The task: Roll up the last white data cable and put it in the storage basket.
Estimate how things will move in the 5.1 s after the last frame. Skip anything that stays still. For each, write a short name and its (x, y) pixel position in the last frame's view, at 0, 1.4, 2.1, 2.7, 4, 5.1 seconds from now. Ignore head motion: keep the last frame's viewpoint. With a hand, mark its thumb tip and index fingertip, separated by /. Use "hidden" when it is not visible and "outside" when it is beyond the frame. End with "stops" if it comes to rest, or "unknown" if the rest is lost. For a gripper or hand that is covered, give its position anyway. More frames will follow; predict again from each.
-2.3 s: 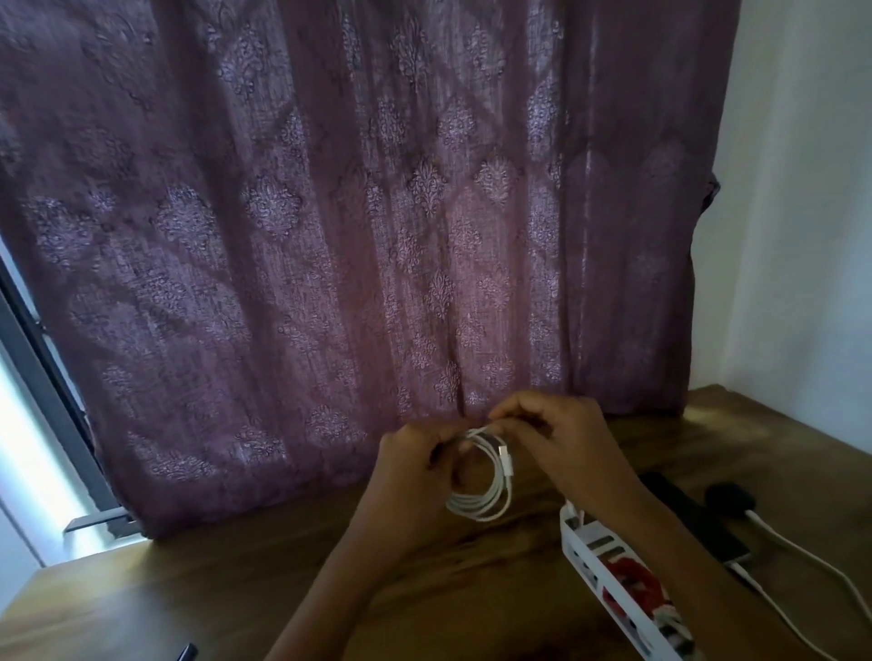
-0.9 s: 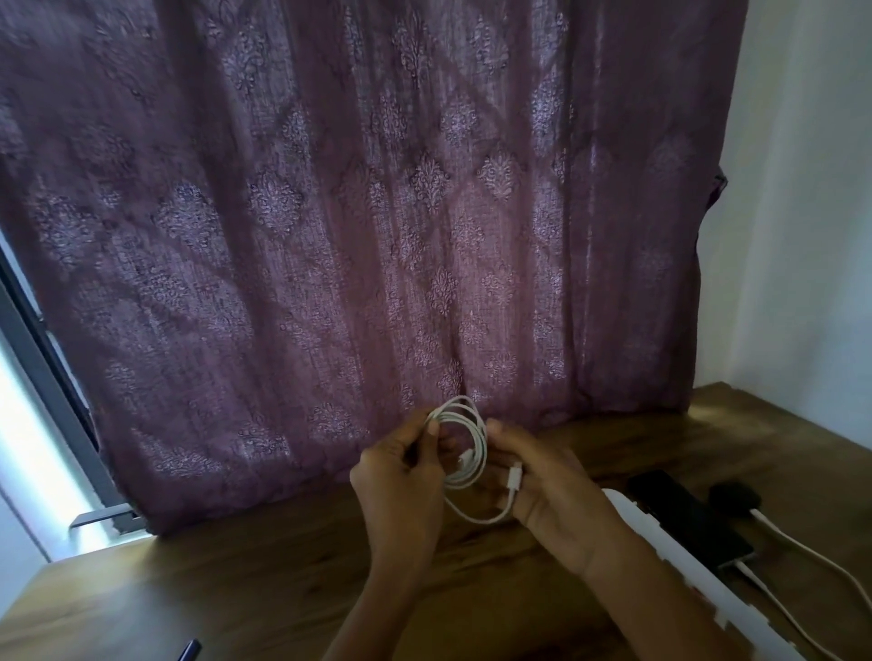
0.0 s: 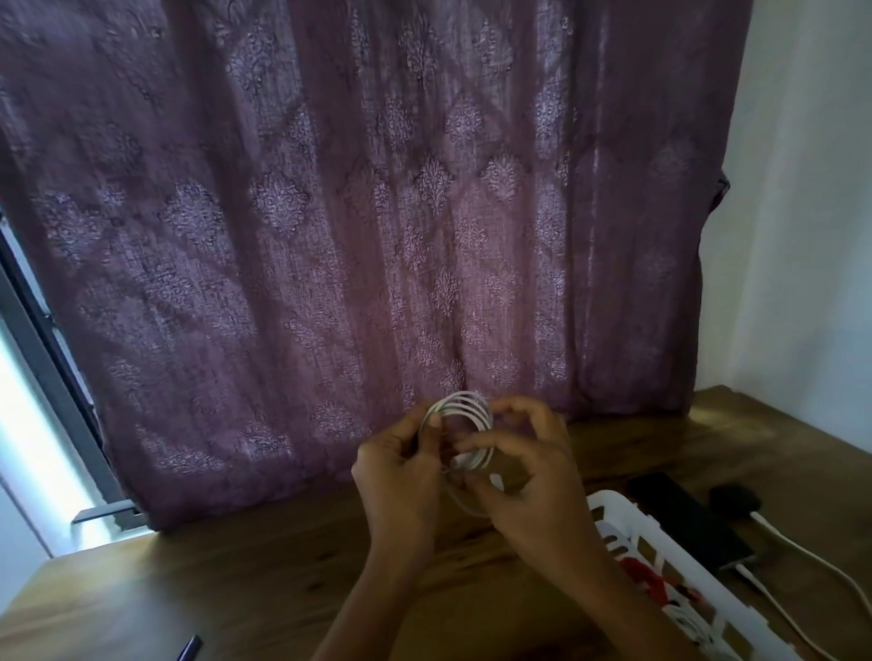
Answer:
coiled white data cable: (458, 433) (455, 458) (461, 451) (456, 445) (454, 434) (466, 458)
left hand: (434, 412)/(454, 398) (442, 427)/(474, 428) (457, 424)/(486, 425) (448, 424)/(476, 429) (473, 448)/(485, 444) (482, 471)/(489, 464)
right hand: (451, 476)/(449, 450) (499, 419)/(500, 415) (474, 435)/(466, 433) (472, 433)/(470, 421) (497, 434)/(496, 409) (471, 416)/(460, 407)

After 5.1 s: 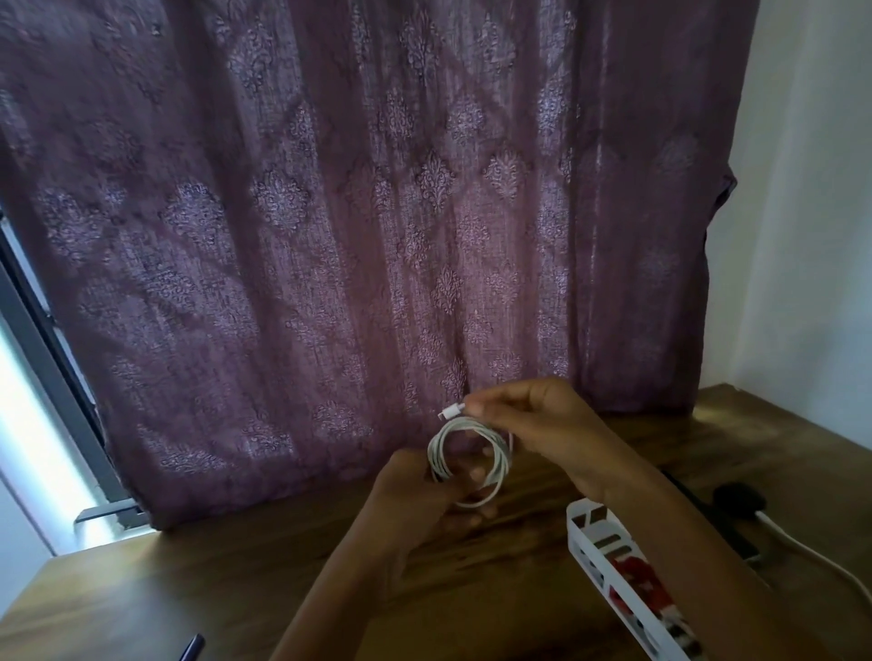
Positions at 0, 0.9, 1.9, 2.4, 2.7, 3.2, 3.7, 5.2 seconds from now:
coiled white data cable: (469, 458) (470, 442) (478, 470) (467, 478) (446, 466) (457, 490) (472, 505) (478, 549)
left hand: (485, 471)/(492, 464) (445, 420)/(479, 438) (460, 454)/(495, 461) (458, 460)/(493, 477) (442, 444)/(479, 467) (448, 457)/(476, 478) (456, 476)/(486, 495) (465, 515)/(483, 531)
right hand: (473, 415)/(462, 406) (482, 409)/(458, 420) (493, 434)/(478, 441) (479, 455)/(466, 437) (448, 445)/(447, 392) (441, 462)/(454, 452) (491, 422)/(518, 409) (485, 501)/(478, 501)

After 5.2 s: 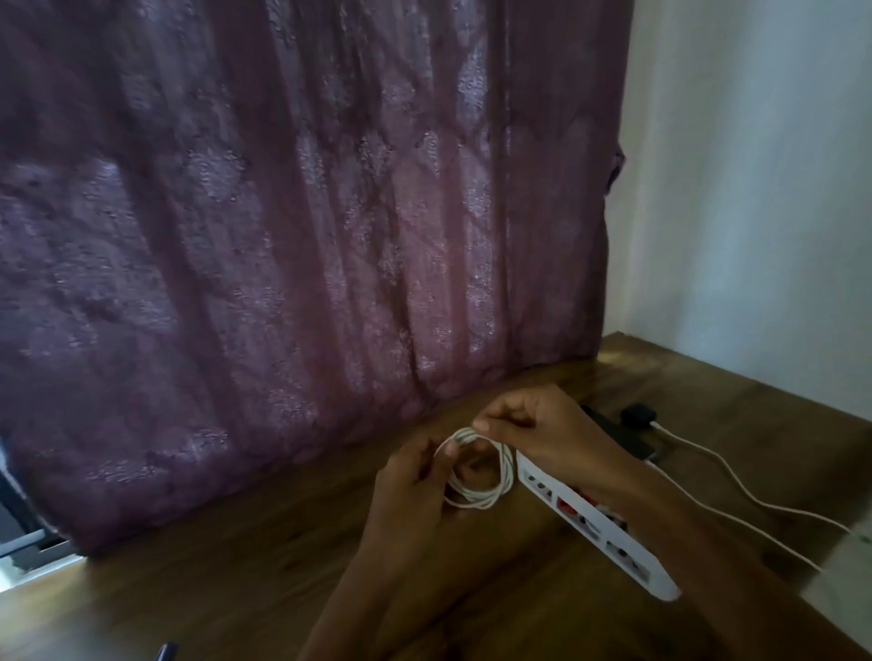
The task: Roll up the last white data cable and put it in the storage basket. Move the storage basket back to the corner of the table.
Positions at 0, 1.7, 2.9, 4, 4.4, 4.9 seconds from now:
coiled white data cable: (476, 467) (532, 477) (570, 424) (667, 351) (673, 347) (680, 345)
white plastic storage basket: (593, 525) (593, 525) (618, 468) (701, 373) (707, 370) (711, 369)
left hand: (460, 443)/(476, 454) (554, 473)/(535, 460) (660, 487)/(642, 464) (741, 369)/(717, 362) (741, 373)/(712, 367) (742, 373)/(711, 368)
right hand: (477, 427)/(470, 429) (554, 460)/(547, 451) (694, 464)/(679, 457) (765, 359)/(758, 361) (764, 373)/(751, 370) (773, 376)/(751, 371)

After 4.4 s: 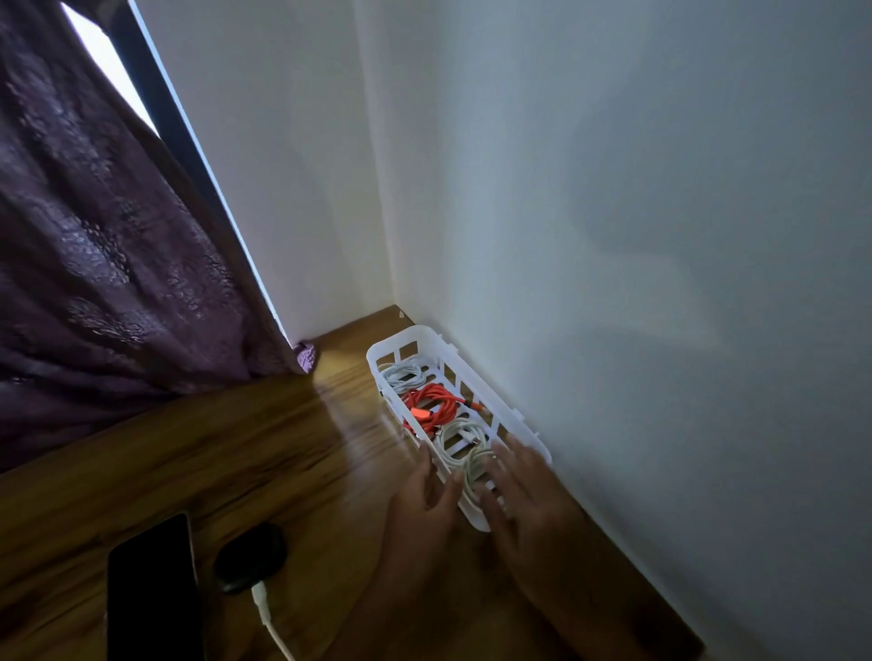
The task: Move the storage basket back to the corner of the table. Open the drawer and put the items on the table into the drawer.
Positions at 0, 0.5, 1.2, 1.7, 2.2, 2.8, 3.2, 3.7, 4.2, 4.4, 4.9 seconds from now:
white plastic storage basket: (452, 420) (464, 413) (436, 391) stops
left hand: (463, 468)/(439, 432) (470, 462)/(444, 429) (360, 568)/(327, 509) unknown
right hand: (483, 490)/(482, 461) (495, 500)/(476, 469) (386, 592)/(387, 539) unknown

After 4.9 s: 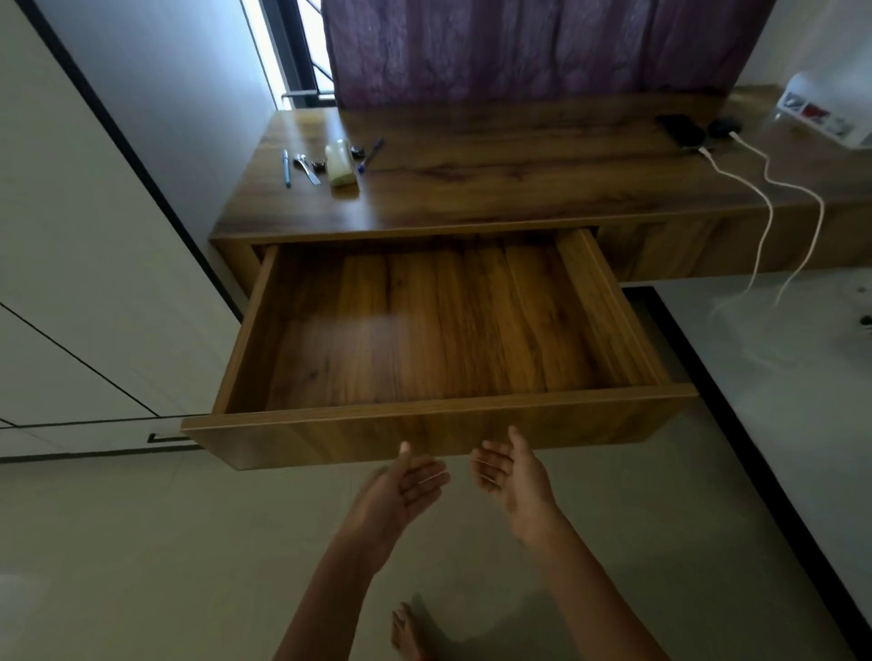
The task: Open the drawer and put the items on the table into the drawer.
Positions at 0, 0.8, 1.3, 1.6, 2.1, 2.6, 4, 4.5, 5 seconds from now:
light blue pen: (286, 168) (286, 168) (286, 168) (286, 168) (279, 158) (398, 218) (545, 333) hidden hidden
cream rectangular case: (339, 162) (339, 162) (339, 162) (338, 157) (339, 152) (466, 218) (582, 335) (574, 330) (574, 330)
left hand: (409, 446)/(439, 462) (306, 189)/(318, 195) (306, 194)/(270, 183) (294, 171)/(262, 170) (280, 178)/(279, 186) (397, 244)/(407, 243) (537, 327)/(529, 338) (354, 178)/(353, 189) (316, 168)/(293, 176)
right hand: (505, 431)/(476, 445) (388, 165)/(380, 184) (305, 188)/(330, 146) (324, 173)/(341, 146) (326, 164)/(347, 146) (455, 230)/(484, 217) (541, 324)/(567, 299) (387, 175)/(399, 156) (347, 155)/(369, 155)

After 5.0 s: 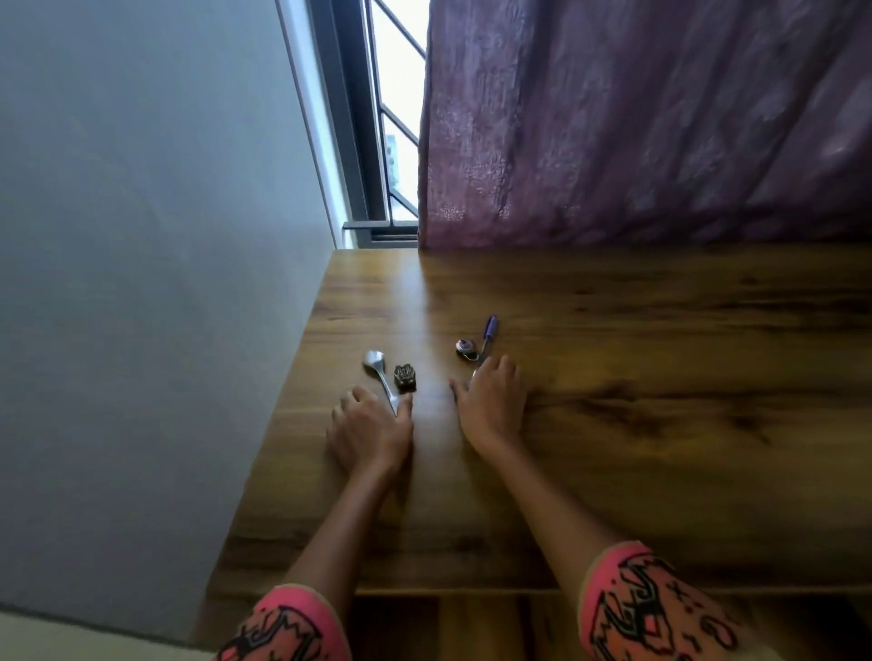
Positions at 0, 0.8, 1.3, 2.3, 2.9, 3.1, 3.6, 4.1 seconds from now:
metal spoon: (384, 380) (375, 417) outside outside outside stops
clear pen with dark blue cap: (484, 348) (512, 389) outside outside outside stops
small square metal trinket: (405, 377) (405, 377) (405, 377) (405, 377) (405, 377) (405, 377) (405, 377) (409, 395)
small round metal trinket: (466, 350) (466, 350) (466, 350) (466, 350) (466, 350) (466, 350) (467, 349) (487, 379)
left hand: (404, 394)/(364, 400) (381, 456)/(378, 457) outside outside outside (488, 478)/(469, 456) (425, 378)/(387, 358) (432, 401)/(404, 382)
right hand: (454, 371)/(486, 364) (520, 441)/(520, 461) outside outside outside (545, 480)/(548, 472) (449, 359)/(480, 329) (471, 382)/(485, 368)

